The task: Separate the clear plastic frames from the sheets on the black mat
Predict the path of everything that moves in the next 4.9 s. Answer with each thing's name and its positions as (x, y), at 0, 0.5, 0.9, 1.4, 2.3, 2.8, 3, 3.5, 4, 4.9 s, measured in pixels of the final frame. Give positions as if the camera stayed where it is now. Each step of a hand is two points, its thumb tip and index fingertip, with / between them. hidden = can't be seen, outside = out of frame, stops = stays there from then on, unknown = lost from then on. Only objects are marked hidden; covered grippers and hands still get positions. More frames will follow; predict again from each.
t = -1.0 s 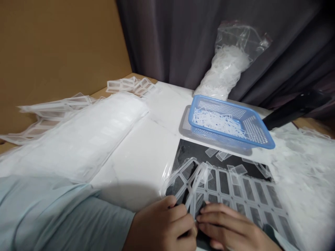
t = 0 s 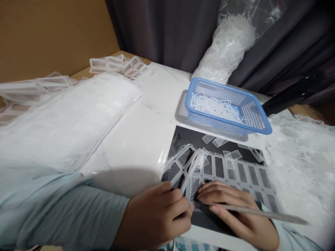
long flat metal tool: (254, 212) (254, 212) (253, 214) (261, 225) (260, 223) (255, 230) (241, 243) (299, 176) (258, 190) (280, 233)
left hand: (183, 222)/(186, 214) (182, 222)/(187, 212) (183, 222)/(187, 213) (183, 222)/(187, 212) (184, 219)/(186, 212) (183, 222)/(185, 214) (183, 220)/(184, 213) (181, 223)/(190, 210) (178, 230)/(199, 208) (180, 230)/(199, 209)
right hand: (211, 210)/(200, 207) (210, 211)/(199, 206) (211, 213)/(199, 208) (211, 219)/(198, 210) (211, 217)/(198, 208) (209, 221)/(197, 208) (205, 225)/(195, 208) (273, 167)/(262, 156) (226, 199)/(228, 211) (229, 205)/(226, 215)

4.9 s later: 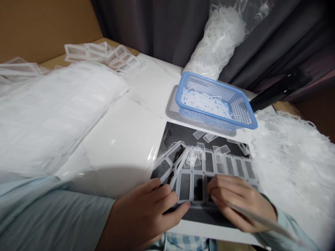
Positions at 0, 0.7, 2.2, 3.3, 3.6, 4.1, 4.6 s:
long flat metal tool: (262, 220) (290, 161) (319, 158) (252, 155) (252, 157) (260, 153) (262, 152)
right hand: (217, 198)/(214, 208) (241, 154)/(234, 159) (264, 145)/(255, 144) (232, 163)/(229, 170) (233, 164)/(227, 169) (239, 154)/(232, 157) (238, 158)/(236, 166)

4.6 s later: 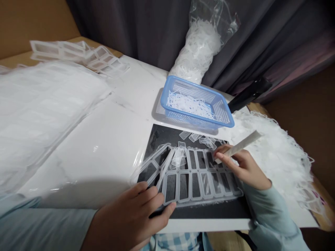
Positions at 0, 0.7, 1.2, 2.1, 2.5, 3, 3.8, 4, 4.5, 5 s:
long flat metal tool: (238, 147) (235, 153) (235, 153) (264, 139) (280, 138) (259, 162) (257, 189) (255, 199) (268, 186) (287, 182)
left hand: (158, 232)/(174, 206) (159, 230)/(174, 206) (159, 230)/(174, 207) (159, 230)/(174, 206) (159, 231)/(174, 207) (164, 230)/(180, 211) (163, 235)/(181, 208) (162, 234)/(180, 208) (163, 233)/(179, 210) (161, 236)/(178, 211)
right hand: (219, 155)/(218, 162) (217, 161)/(215, 167) (220, 161)/(214, 165) (237, 140)/(232, 142) (248, 136)/(241, 137) (233, 164)/(228, 167) (226, 175)/(221, 171) (225, 176)/(217, 169) (240, 165)/(234, 158) (258, 167)/(248, 162)

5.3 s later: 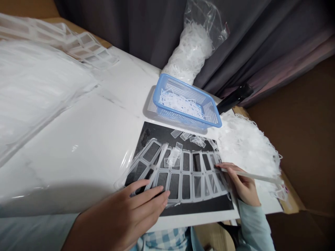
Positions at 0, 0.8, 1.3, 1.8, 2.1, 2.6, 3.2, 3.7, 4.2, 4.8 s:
long flat metal tool: (249, 176) (247, 177) (248, 179) (274, 182) (293, 195) (255, 174) (265, 184) (254, 182) (251, 184) (256, 200)
right hand: (228, 169)/(220, 169) (228, 170)/(218, 170) (226, 170)/(218, 168) (252, 164)/(246, 159) (274, 171)/(267, 163) (234, 168)/(225, 171) (238, 170)/(230, 166) (231, 173)/(221, 170) (228, 175)/(219, 171) (228, 176)/(221, 170)

